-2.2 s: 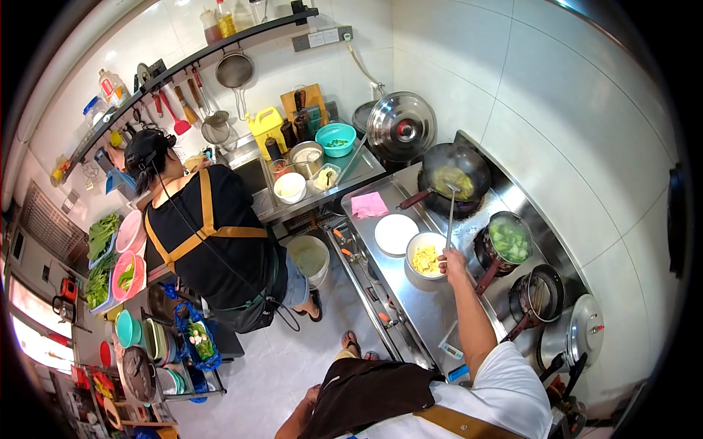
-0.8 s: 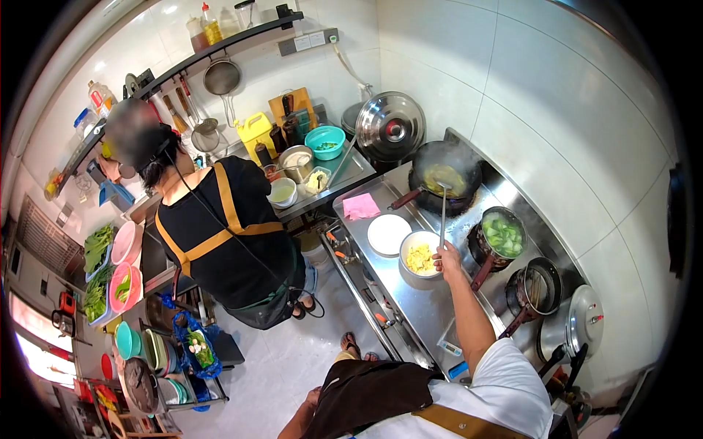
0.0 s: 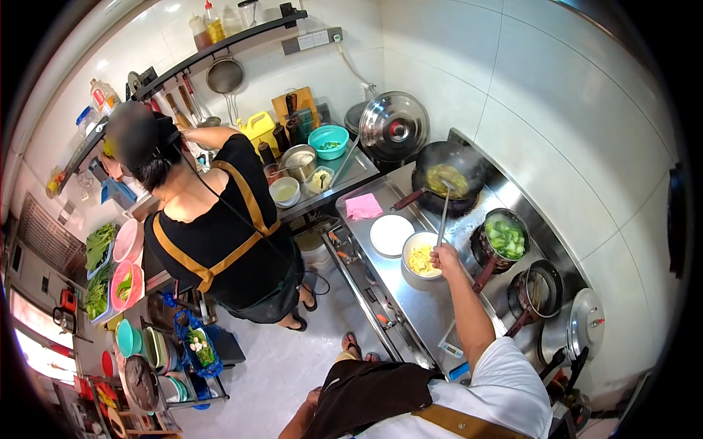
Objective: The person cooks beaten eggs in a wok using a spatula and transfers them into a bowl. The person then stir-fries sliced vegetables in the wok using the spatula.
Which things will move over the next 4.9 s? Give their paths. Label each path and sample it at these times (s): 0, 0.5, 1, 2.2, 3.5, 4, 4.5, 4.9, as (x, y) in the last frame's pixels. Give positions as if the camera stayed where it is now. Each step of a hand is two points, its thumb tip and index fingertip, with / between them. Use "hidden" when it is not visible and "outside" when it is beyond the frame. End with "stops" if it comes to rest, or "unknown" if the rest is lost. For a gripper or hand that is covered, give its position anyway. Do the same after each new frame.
long metal spatula: (445, 213) (446, 211) (445, 211) (448, 205) (447, 182) (453, 186) (452, 181) (439, 181)
left hand: (327, 387)/(329, 386) (330, 388)/(329, 385) (331, 390)/(329, 386) (326, 369)/(328, 373) (357, 207)/(361, 208) (394, 202)/(397, 206) (349, 211)/(350, 216) (342, 208)/(345, 212)
right hand: (434, 248)/(433, 247) (436, 249)/(435, 247) (435, 248)/(434, 247) (446, 235)/(445, 236) (446, 205)/(447, 207) (450, 208)/(447, 211) (448, 205)/(453, 202) (438, 209)/(448, 204)

